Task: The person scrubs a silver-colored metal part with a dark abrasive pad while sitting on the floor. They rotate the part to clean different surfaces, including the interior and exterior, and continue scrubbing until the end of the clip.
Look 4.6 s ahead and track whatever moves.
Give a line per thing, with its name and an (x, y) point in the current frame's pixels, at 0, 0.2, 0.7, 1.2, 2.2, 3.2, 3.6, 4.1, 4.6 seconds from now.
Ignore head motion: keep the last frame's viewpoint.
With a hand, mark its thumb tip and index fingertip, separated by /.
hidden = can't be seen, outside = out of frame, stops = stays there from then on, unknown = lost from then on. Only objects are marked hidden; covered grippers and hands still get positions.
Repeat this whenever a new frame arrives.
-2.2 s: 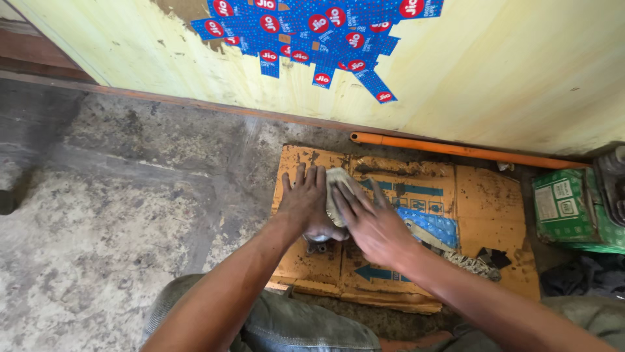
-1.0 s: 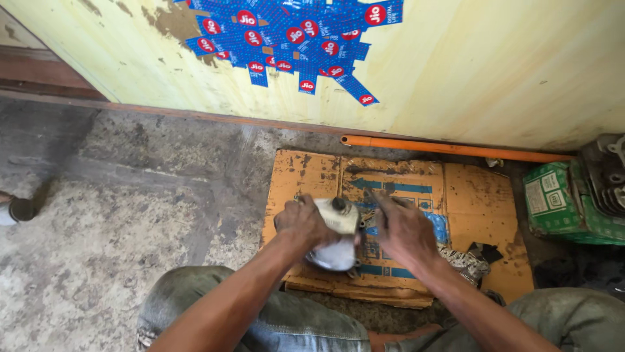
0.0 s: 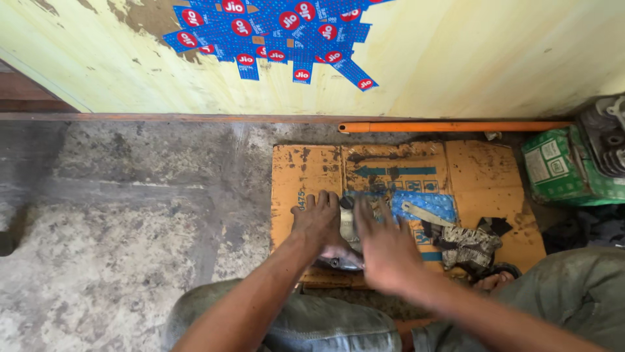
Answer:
silver metal engine cover: (342, 235) (345, 237) (345, 236) (349, 235) stops
right hand: (373, 261)/(360, 194) (376, 237)/(360, 187) (374, 245)/(362, 195) (379, 252)/(363, 192) (396, 259)/(365, 203) (406, 257)/(365, 205) (395, 247)/(366, 199) (373, 237)/(358, 184) (355, 247)/(367, 193)

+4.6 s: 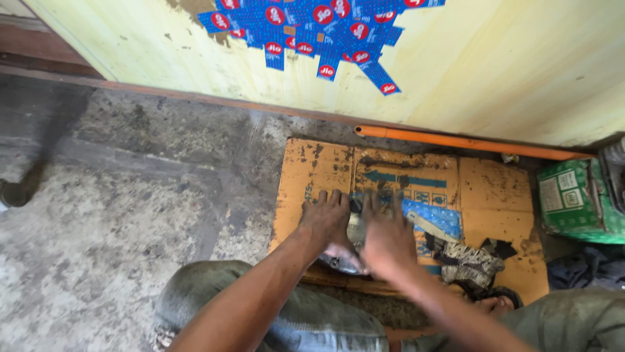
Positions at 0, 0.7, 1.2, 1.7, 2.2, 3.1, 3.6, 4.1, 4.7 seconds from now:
dark abrasive pad: hidden (358, 216) (366, 226) (388, 204) (368, 210) (370, 214) (372, 215) (379, 217) (377, 221)
left hand: (358, 274)/(340, 200) (357, 262)/(347, 194) (366, 275)/(339, 201) (365, 272)/(340, 196) (365, 274)/(339, 200) (364, 273)/(339, 203) stops
right hand: (352, 249)/(369, 197) (370, 256)/(352, 187) (381, 236)/(362, 213) (378, 209)/(375, 202) (364, 214)/(368, 210) (363, 213)/(368, 210) (367, 216)/(373, 212) (373, 218)/(378, 211) (371, 229)/(371, 208)

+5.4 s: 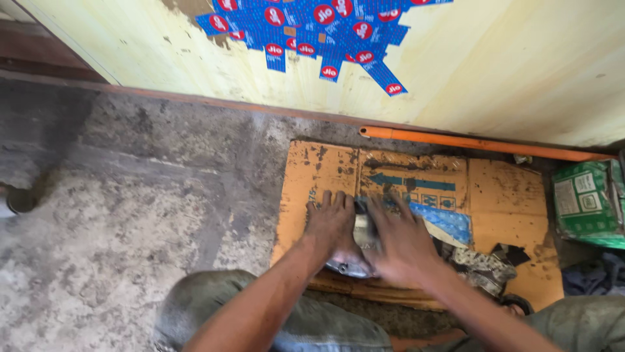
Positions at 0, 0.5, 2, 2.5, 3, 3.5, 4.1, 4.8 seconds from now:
dark abrasive pad: hidden hidden hidden (375, 227) hidden hidden hidden (389, 226)
left hand: (366, 275)/(347, 198) (366, 276)/(343, 198) (366, 275)/(342, 195) (368, 276)/(346, 197) (367, 276)/(350, 192) (362, 272)/(354, 197) (363, 269)/(356, 197) (387, 267)/(349, 193)
right hand: (361, 246)/(366, 193) (378, 261)/(374, 195) (384, 246)/(369, 193) (389, 253)/(374, 193) (372, 253)/(356, 182) (356, 255)/(350, 184) (368, 267)/(353, 188) (380, 233)/(379, 210)

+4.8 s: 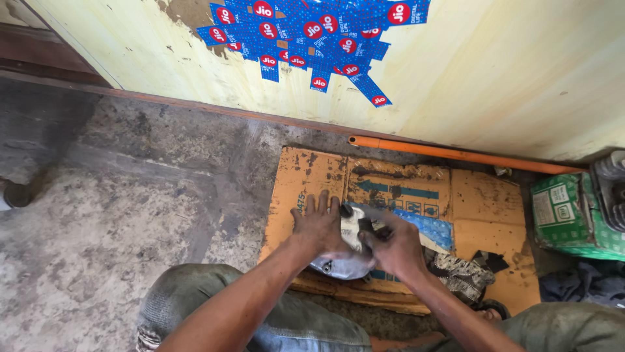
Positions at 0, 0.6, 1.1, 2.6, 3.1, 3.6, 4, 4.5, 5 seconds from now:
silver metal engine cover: (342, 242) (342, 231) (346, 224) (360, 200) (365, 203) stops
dark abrasive pad: (372, 230) (401, 206) (394, 226) hidden hidden hidden hidden hidden hidden
left hand: (368, 269)/(334, 198) (347, 269)/(346, 185) (362, 264)/(339, 182) (367, 247)/(351, 168) (374, 241)/(358, 166) (376, 245)/(359, 170) (375, 247)/(362, 170) (375, 251)/(364, 173) (381, 252)/(365, 176)
right hand: (364, 237)/(363, 214) (406, 202)/(398, 217) (386, 217)/(383, 222) (372, 196)/(375, 197) (380, 198)/(383, 213) (382, 189)/(384, 199) (382, 198)/(383, 210) (387, 196)/(388, 208) (390, 195)/(390, 209)

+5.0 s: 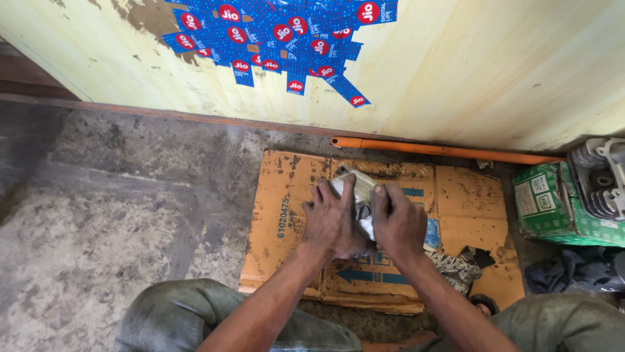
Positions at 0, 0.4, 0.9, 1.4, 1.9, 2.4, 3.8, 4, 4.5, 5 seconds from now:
silver metal engine cover: (357, 207) (362, 211) (372, 222) (363, 223) (361, 218) (374, 231) (372, 230) (369, 225) (365, 231) (367, 232)
dark abrasive pad: hidden hidden hidden hidden (389, 207) (390, 200) (386, 201) (397, 186) (380, 207) (375, 212)
left hand: (371, 255)/(351, 179) (363, 261)/(355, 178) (361, 268)/(367, 182) (336, 270)/(358, 177) (362, 269)/(334, 184) (361, 272)/(363, 197) (349, 265)/(364, 203) (332, 263)/(357, 196) (328, 262)/(354, 207) (332, 268)/(359, 205)
right hand: (377, 197)/(378, 211) (377, 202)/(380, 217) (373, 201)/(379, 208) (387, 227)/(390, 238) (374, 200)/(376, 210) (382, 199)/(384, 208) (379, 197)/(382, 200) (385, 182)/(385, 182) (376, 208)/(366, 209) (368, 211)/(365, 210)

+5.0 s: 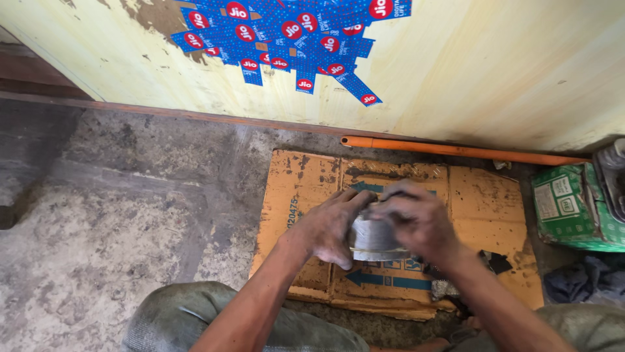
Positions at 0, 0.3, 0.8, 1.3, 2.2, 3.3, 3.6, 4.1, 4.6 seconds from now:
dark abrasive pad: (385, 214) (395, 216) (387, 224) (377, 235) (395, 207) hidden hidden hidden (396, 210)
left hand: (339, 270)/(369, 207) (348, 275)/(377, 198) (346, 273)/(380, 206) (347, 274)/(377, 199) (348, 273)/(375, 198) (356, 268)/(371, 203) (354, 269)/(367, 202) (361, 264)/(365, 204) (333, 267)/(369, 195)
right hand: (378, 213)/(374, 212) (382, 214)/(379, 215) (391, 218)/(382, 219) (384, 226)/(379, 226) (391, 206)/(395, 202) (405, 273)/(389, 199) (399, 277)/(386, 200) (398, 255)/(404, 169) (398, 215)/(395, 200)

